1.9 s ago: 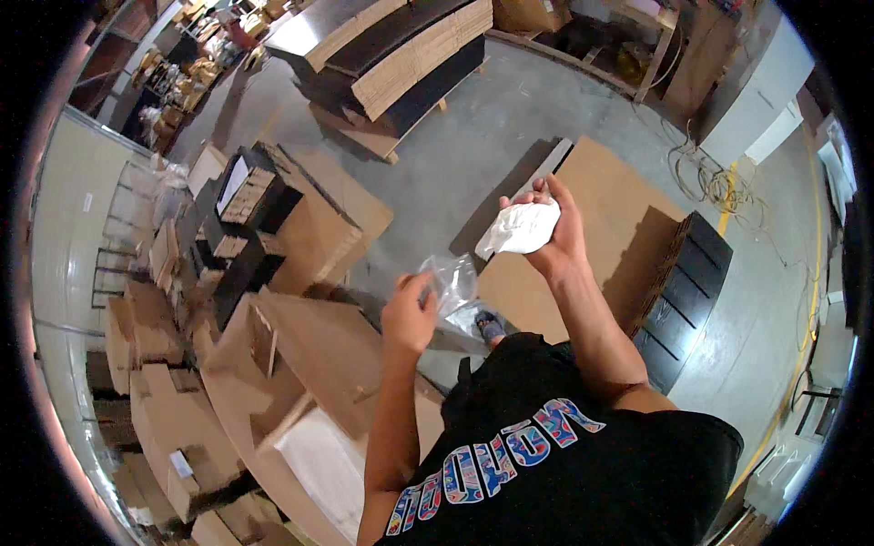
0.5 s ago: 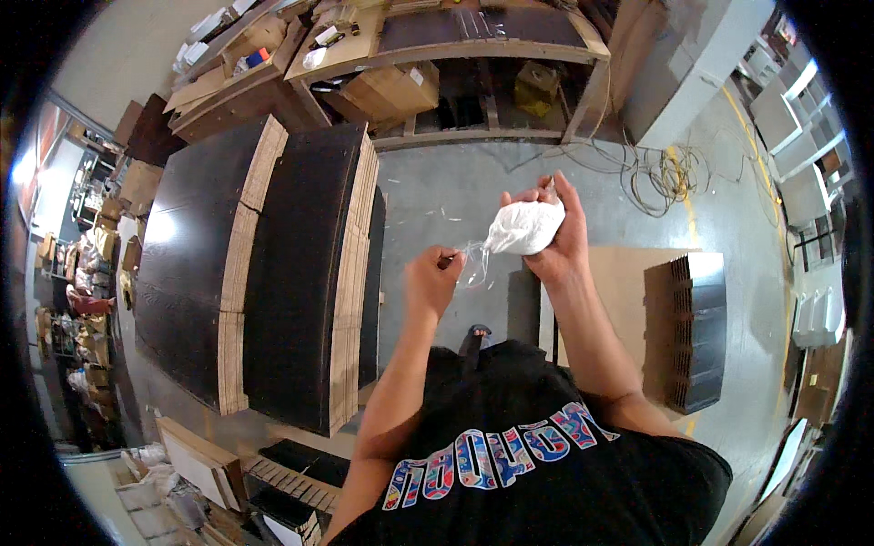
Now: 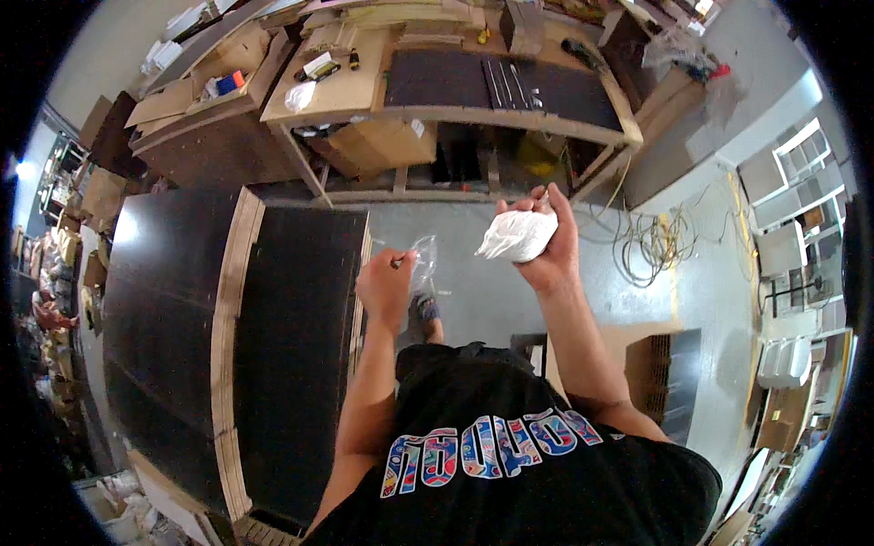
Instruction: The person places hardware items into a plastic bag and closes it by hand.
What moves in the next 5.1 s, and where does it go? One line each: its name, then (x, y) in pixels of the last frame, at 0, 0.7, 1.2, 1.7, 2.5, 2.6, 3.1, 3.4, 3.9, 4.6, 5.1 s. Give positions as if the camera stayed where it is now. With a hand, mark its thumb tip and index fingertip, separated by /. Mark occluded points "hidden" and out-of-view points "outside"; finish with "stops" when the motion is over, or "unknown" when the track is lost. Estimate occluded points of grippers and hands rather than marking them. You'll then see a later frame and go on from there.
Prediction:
plastic bag filled with white material: (520, 235) (429, 59) (393, 54) (378, 73) (380, 77) (379, 75) (381, 74) (374, 64) (339, 35) (329, 109) (327, 113)
clear plastic bag: (422, 263) (336, 122) (352, 102) (353, 93) (353, 84) (353, 82) (349, 95) (322, 103) (320, 145) (354, 186) (361, 185)
left hand: (412, 252)/(401, 257) (345, 121)/(338, 127) (364, 100)/(358, 104) (353, 89)/(350, 94) (349, 90)/(345, 81) (350, 89)/(346, 79) (343, 94)/(339, 93) (314, 103)/(309, 101) (309, 151)/(307, 152) (345, 193)/(338, 196) (349, 188)/(344, 191)
right hand: (554, 185)/(545, 192) (449, 46)/(446, 50) (405, 44)/(402, 49) (377, 63)/(362, 71) (381, 70)/(374, 73) (380, 68)/(373, 72) (383, 65)/(368, 76) (379, 57)/(367, 62) (348, 29)/(335, 32) (335, 94)/(328, 100) (335, 99)/(328, 106)

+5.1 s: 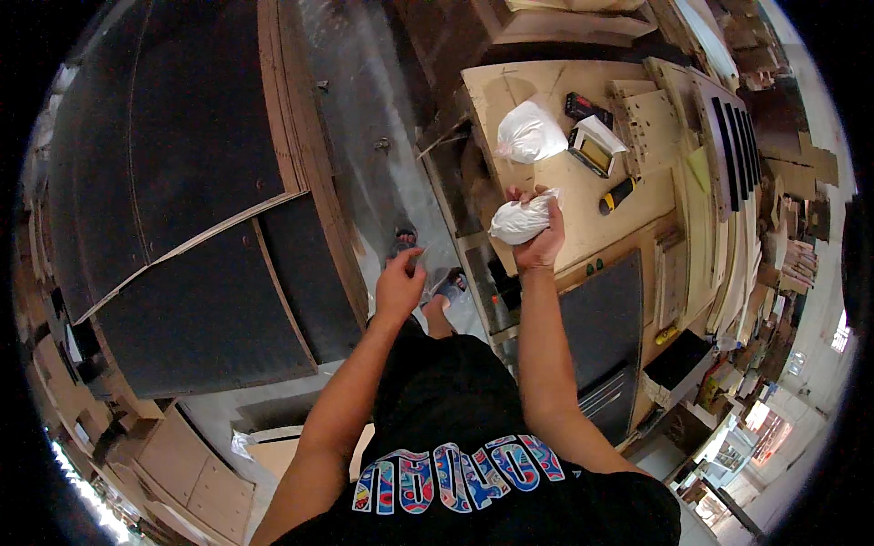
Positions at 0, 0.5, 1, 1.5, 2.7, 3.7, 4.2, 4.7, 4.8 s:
clear plastic bag: (430, 280) (438, 285) (441, 287) (439, 280) (505, 72) (527, 131) (551, 142) (511, 189) (514, 198)
pointed plastic pouch of white material: (529, 132) (529, 132) (529, 132) (529, 132) (537, 125) (556, 200) (608, 233) stops
left hand: (420, 267)/(418, 252) (423, 271)/(421, 256) (429, 271)/(426, 256) (428, 267)/(427, 252) (530, 150)/(518, 109) (547, 177)/(521, 162) (532, 180)/(521, 171) (508, 166)/(507, 151) (512, 180)/(508, 168)
right hand: (554, 198)/(540, 188) (559, 197)/(553, 195) (555, 212)/(553, 200) (555, 214)/(552, 202) (539, 217)/(541, 199) (562, 219)/(566, 207) (559, 156)/(562, 148) (536, 174)/(518, 181) (545, 175)/(524, 180)

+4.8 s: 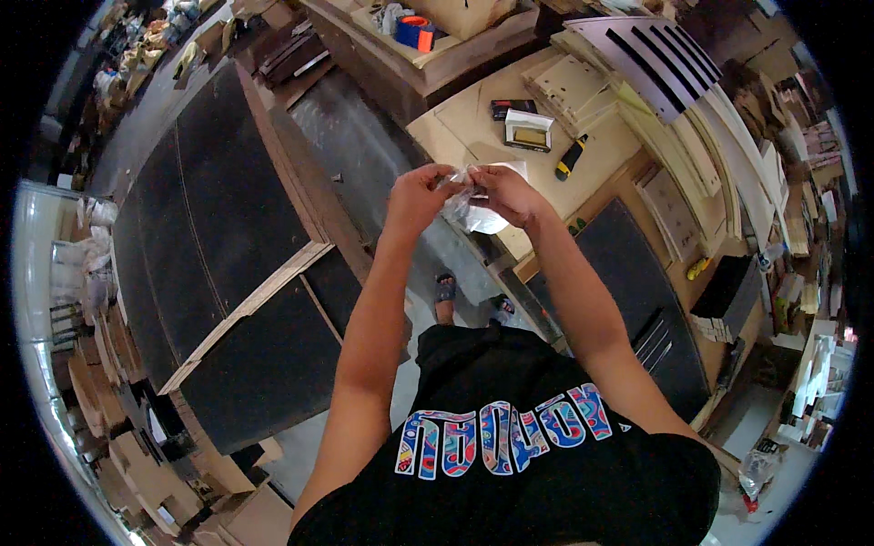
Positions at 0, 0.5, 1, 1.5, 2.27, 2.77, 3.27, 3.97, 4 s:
clear plastic bag: (459, 195) (441, 185) (430, 209) (370, 228) (392, 237) (388, 229) (395, 214) (428, 207) (430, 207)
left hand: (449, 183)/(446, 177) (412, 169)/(427, 172) (398, 194)/(412, 198) (360, 224)/(364, 210) (404, 231)/(403, 211) (355, 218)/(376, 210) (353, 207)/(375, 204) (404, 196)/(411, 200) (412, 198)/(415, 201)
right hand: (471, 168)/(461, 179) (457, 189)/(458, 199) (447, 198)/(437, 202) (445, 213)/(437, 203) (413, 222)/(415, 213) (478, 168)/(480, 176) (498, 174)/(488, 190) (449, 211)/(469, 194) (450, 213)/(469, 192)

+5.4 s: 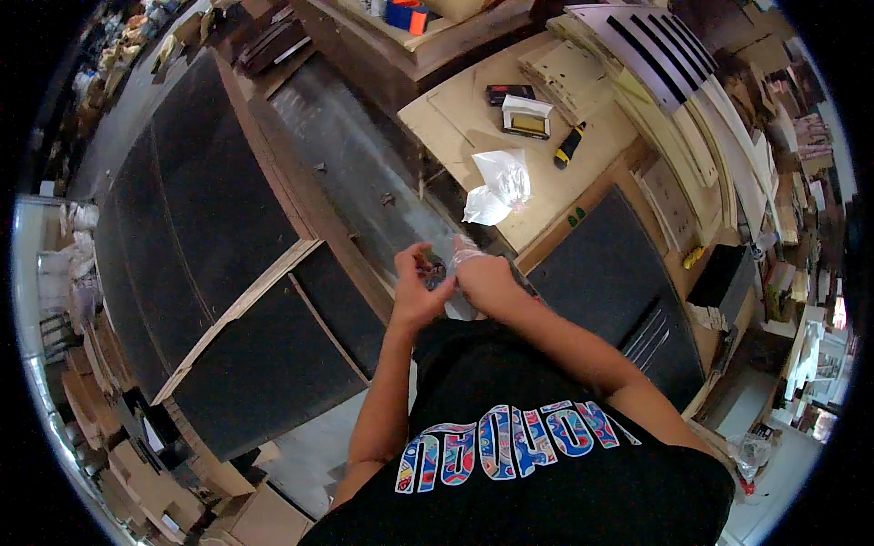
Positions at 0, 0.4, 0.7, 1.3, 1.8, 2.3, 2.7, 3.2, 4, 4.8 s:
clear plastic bag: (460, 258) (444, 255) (449, 256) (459, 243) (458, 253) (454, 247) (453, 248) (451, 252) (520, 264) (522, 254)
pointed plastic pouch of white material: (504, 175) (504, 175) (504, 175) (504, 175) (504, 175) (504, 175) (504, 175) (504, 175) (498, 171) (467, 122)
left hand: (443, 272)/(426, 245) (414, 242)/(447, 226) (426, 237)/(453, 224) (469, 245)/(460, 219) (445, 239)/(443, 219) (449, 230)/(448, 219) (449, 235)/(453, 221) (438, 235)/(442, 222) (520, 259)/(521, 236) (522, 249)/(521, 231)
right hand: (461, 278)/(462, 260) (453, 277)/(460, 273) (458, 272)/(464, 268) (468, 260)/(466, 258) (475, 238)/(477, 214) (462, 258)/(456, 245) (464, 266)/(461, 255) (502, 229)/(502, 212) (503, 196)/(514, 155) (486, 139)/(478, 117)

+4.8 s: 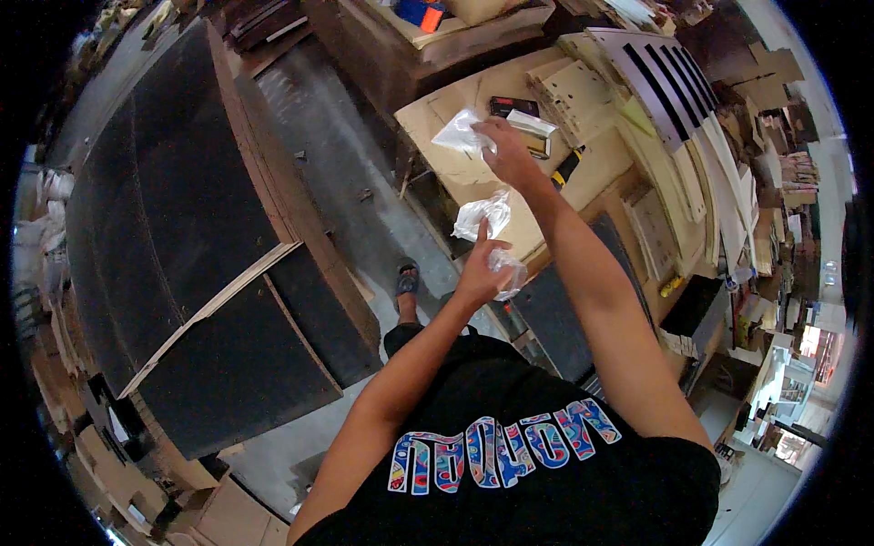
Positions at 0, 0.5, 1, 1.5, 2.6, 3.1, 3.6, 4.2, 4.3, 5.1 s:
plastic bag filled with white material: (481, 217) (473, 220) (477, 216) (455, 208) (395, 134) (424, 76) (458, 181) (483, 231) (483, 235) (476, 237)
clear plastic bag: (507, 273) (504, 270) (505, 270) (451, 323) (407, 295) (400, 284) (394, 266) (439, 251) (443, 251) (461, 258)
left hand: (507, 268)/(507, 249) (505, 267)/(505, 247) (506, 266)/(507, 245) (448, 315)/(446, 291) (397, 291)/(392, 270) (384, 282)/(386, 263) (373, 260)/(377, 239) (416, 239)/(408, 219) (422, 238)/(414, 217) (425, 226)/(437, 207)
right hand: (480, 152)/(476, 128) (489, 202)/(501, 224) (483, 200)/(490, 208) (472, 203)/(474, 181) (402, 109)/(379, 84) outside/(422, 8) (524, 120)/(490, 145) (511, 174)/(494, 202) (505, 178)/(490, 205) (471, 193)/(467, 225)

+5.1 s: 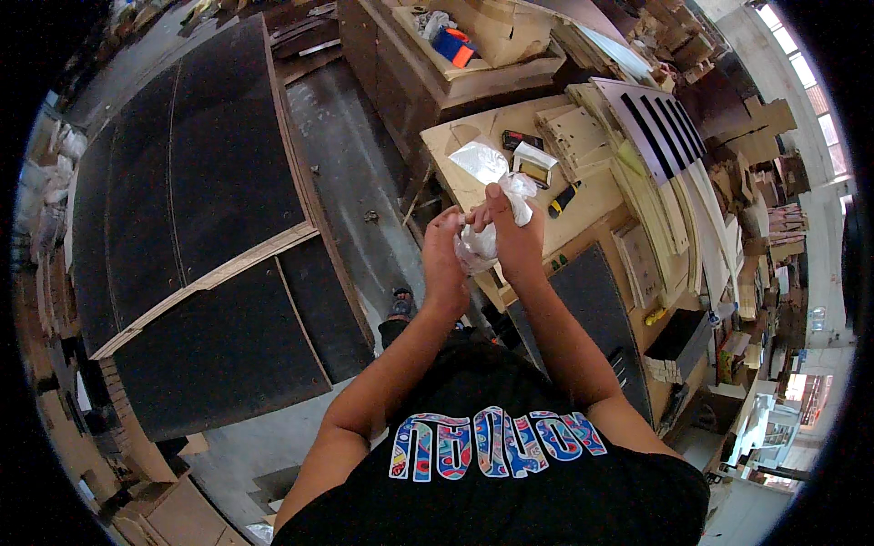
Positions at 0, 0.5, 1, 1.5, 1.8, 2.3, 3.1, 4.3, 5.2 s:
plastic bag filled with white material: (492, 227) (502, 227) (507, 237) (521, 237) (523, 236) (524, 235) (523, 239) (608, 227) (627, 243)
clear plastic bag: (472, 253) (480, 249) (488, 256) (504, 256) (508, 256) (509, 254) (506, 256) (586, 244) (602, 253)
left hand: (446, 218)/(456, 208) (452, 223)/(478, 217) (470, 226)/(493, 222) (490, 223)/(510, 220) (494, 223)/(512, 221) (492, 223)/(511, 221) (488, 222)/(515, 222) (571, 208)/(593, 205) (595, 224)/(609, 214)
right hand: (494, 185)/(486, 214) (510, 184)/(499, 211) (509, 201)/(504, 226) (533, 196)/(529, 226) (526, 200)/(525, 217) (557, 191)/(536, 206) (554, 196)/(533, 208) (656, 195)/(627, 225) (675, 199)/(649, 229)

